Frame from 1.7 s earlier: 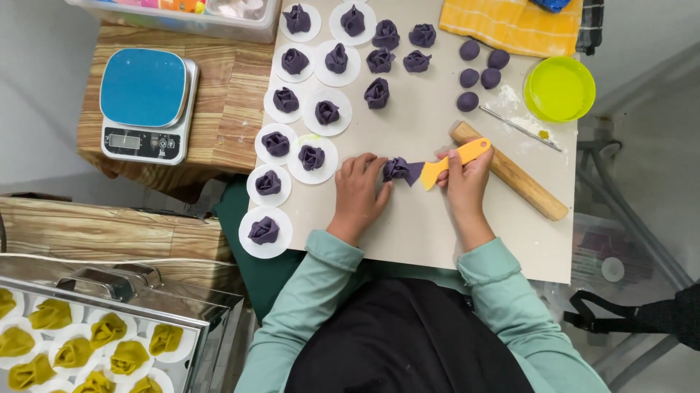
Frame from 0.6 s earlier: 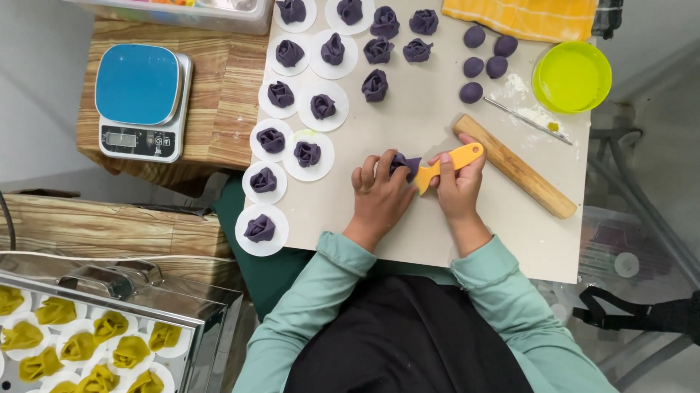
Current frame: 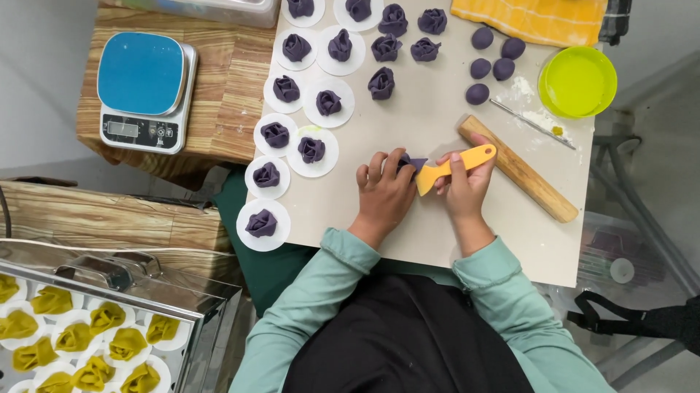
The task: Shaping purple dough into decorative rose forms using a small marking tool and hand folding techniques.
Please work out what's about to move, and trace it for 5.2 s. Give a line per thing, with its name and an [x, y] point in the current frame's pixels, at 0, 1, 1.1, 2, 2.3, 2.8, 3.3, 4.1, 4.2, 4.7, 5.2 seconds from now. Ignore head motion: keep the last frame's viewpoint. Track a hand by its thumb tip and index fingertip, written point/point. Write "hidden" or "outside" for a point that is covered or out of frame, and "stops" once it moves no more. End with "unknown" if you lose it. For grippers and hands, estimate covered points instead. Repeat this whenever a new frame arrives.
yellow plastic scraper: [455, 166] [441, 137] [451, 107] stops
left hand: [408, 177]/[409, 174] [408, 181]/[405, 177] [412, 183]/[404, 176] [402, 180]/[400, 180] [398, 177]/[395, 179] [396, 174]/[387, 155] [391, 175]/[383, 162] [382, 172]/[383, 166] stops
right hand: [458, 154]/[474, 138] [441, 158]/[441, 147] [429, 170]/[419, 151] [416, 165]/[414, 166] [415, 163]/[416, 164] [415, 159]/[415, 155] [410, 155]/[413, 151] stops

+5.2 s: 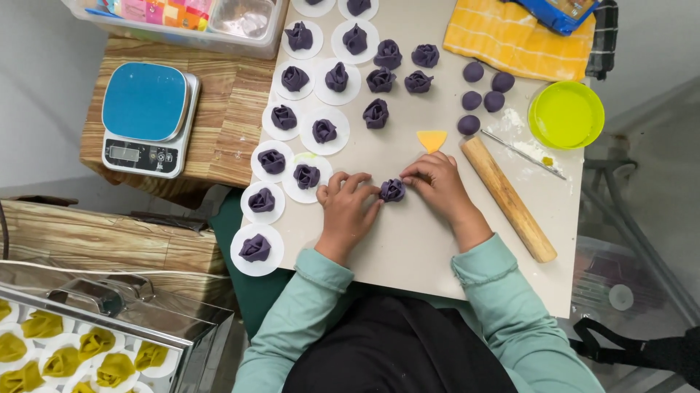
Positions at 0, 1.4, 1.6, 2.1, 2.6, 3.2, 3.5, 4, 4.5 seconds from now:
yellow plastic scraper: [432, 144] [420, 157] [438, 153] [444, 169] [424, 179] [422, 179] [421, 179] [427, 181] [410, 189]
left hand: [376, 201]/[377, 194] [385, 201]/[383, 184] [384, 201]/[383, 184] [387, 204]/[385, 183] [389, 209]/[385, 182] [388, 210]/[390, 185] [390, 212]/[389, 189] [388, 207]/[385, 186] [387, 199]/[381, 178]
right hand: [400, 178]/[401, 176] [424, 171]/[437, 161] [445, 154]/[469, 140] [461, 146]/[464, 144] [433, 156]/[440, 154] [415, 165]/[420, 161] [425, 162]/[426, 159] [437, 158]/[438, 155] [410, 172]/[411, 168]

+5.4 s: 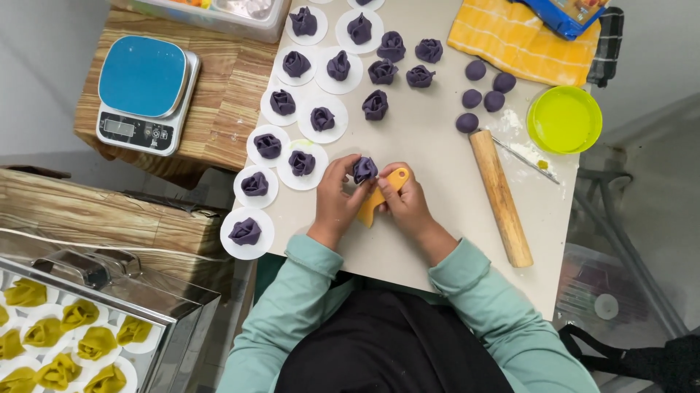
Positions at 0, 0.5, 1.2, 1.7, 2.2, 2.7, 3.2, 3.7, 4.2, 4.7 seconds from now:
yellow plastic scraper: [382, 193] [431, 163] [427, 145] [410, 150] [402, 156] stops
purple dough rose: [364, 170] [365, 171] [366, 172] [366, 174] [368, 177] [368, 177] [361, 176] [369, 158] [364, 134] [364, 133]
left hand: [372, 180]/[358, 155] [373, 180]/[362, 158] [374, 181]/[364, 158] [375, 182]/[365, 159] [375, 186]/[369, 164] [374, 187]/[367, 163] [368, 186]/[358, 163] [366, 182]/[347, 151] [366, 179]/[352, 152] [369, 179]/[362, 159]
right hand: [383, 179]/[383, 176] [440, 153]/[444, 147] [433, 153]/[442, 143] [399, 166]/[411, 154] [548, 124]/[552, 123] [530, 120]/[530, 112] [373, 198]/[368, 164] [366, 174]/[368, 142] [359, 147]/[364, 121] [361, 149]/[367, 123]

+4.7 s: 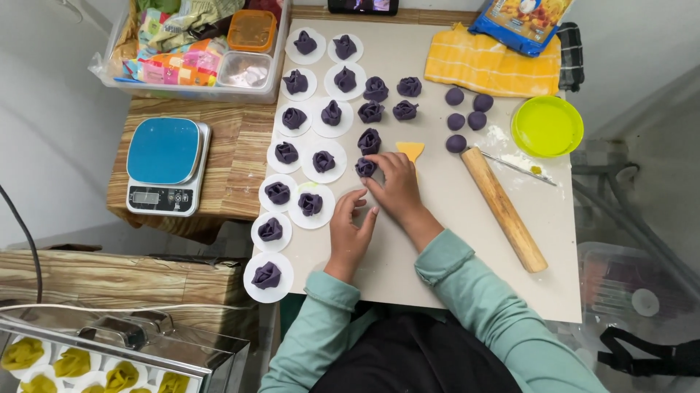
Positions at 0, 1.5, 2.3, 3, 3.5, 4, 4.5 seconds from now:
purple dough rose: [365, 167] [367, 169] [366, 168] [366, 168] [365, 167] [384, 118] [378, 66]
left hand: [376, 208]/[366, 190] [369, 206]/[362, 193] [369, 206]/[363, 193] [365, 205]/[359, 191] [361, 203]/[355, 189] [359, 201]/[353, 189] [355, 198]/[352, 187]
right hand: [365, 181]/[366, 157] [362, 179]/[368, 161] [361, 181]/[370, 163] [363, 180]/[370, 163] [359, 177]/[368, 161] [379, 128]/[388, 114] [372, 72]/[378, 61]

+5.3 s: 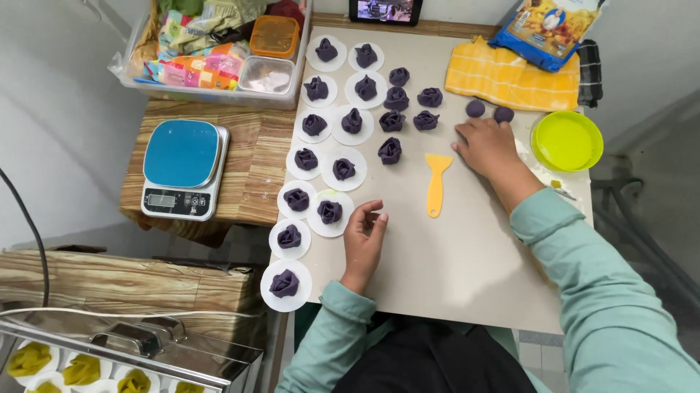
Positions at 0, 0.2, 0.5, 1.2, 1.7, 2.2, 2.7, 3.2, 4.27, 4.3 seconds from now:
purple dough ball: hidden hidden [472, 155] [485, 146] [391, 221] [391, 217] [428, 193] [424, 195] [427, 204] [427, 205]
left hand: [384, 215]/[381, 203] [383, 216]/[380, 203] [383, 216]/[381, 203] [387, 217]/[384, 206] [404, 224]/[394, 211] [401, 219]/[389, 204] [422, 177]/[421, 179] [414, 165]/[415, 192] [425, 182]/[417, 194] [426, 183]/[416, 194]
right hand: [458, 143]/[458, 129] [463, 160]/[466, 143] [469, 162]/[468, 151] [475, 145]/[474, 136] [386, 232]/[389, 213] [424, 193]/[425, 171] [432, 185]/[428, 176] [415, 200]/[422, 184] [412, 202]/[424, 200] [412, 202]/[424, 200]

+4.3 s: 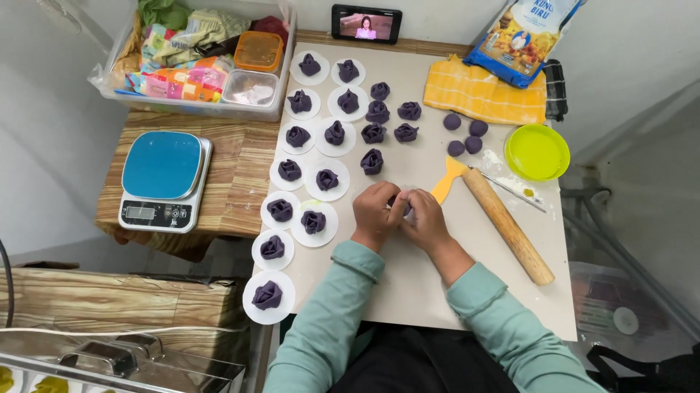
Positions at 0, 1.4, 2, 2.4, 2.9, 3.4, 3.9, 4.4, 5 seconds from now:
purple dough ball: [408, 212] [395, 212] [407, 212] [394, 212] [401, 216] [388, 209] [397, 212] [398, 207] [391, 209]
left hand: [406, 190]/[397, 201] [388, 176]/[389, 202] [406, 184]/[401, 192] [389, 174]/[384, 203] [398, 178]/[392, 188] [365, 173]/[378, 200] [393, 179]/[389, 182] [369, 178]/[383, 167] [368, 168]/[379, 185]
right hand: [394, 209]/[405, 208] [386, 220]/[400, 220] [392, 210]/[405, 216] [384, 219]/[399, 221] [387, 217]/[402, 224] [383, 215]/[389, 216] [385, 214]/[396, 218] [388, 210]/[399, 216] [385, 219]/[391, 215]

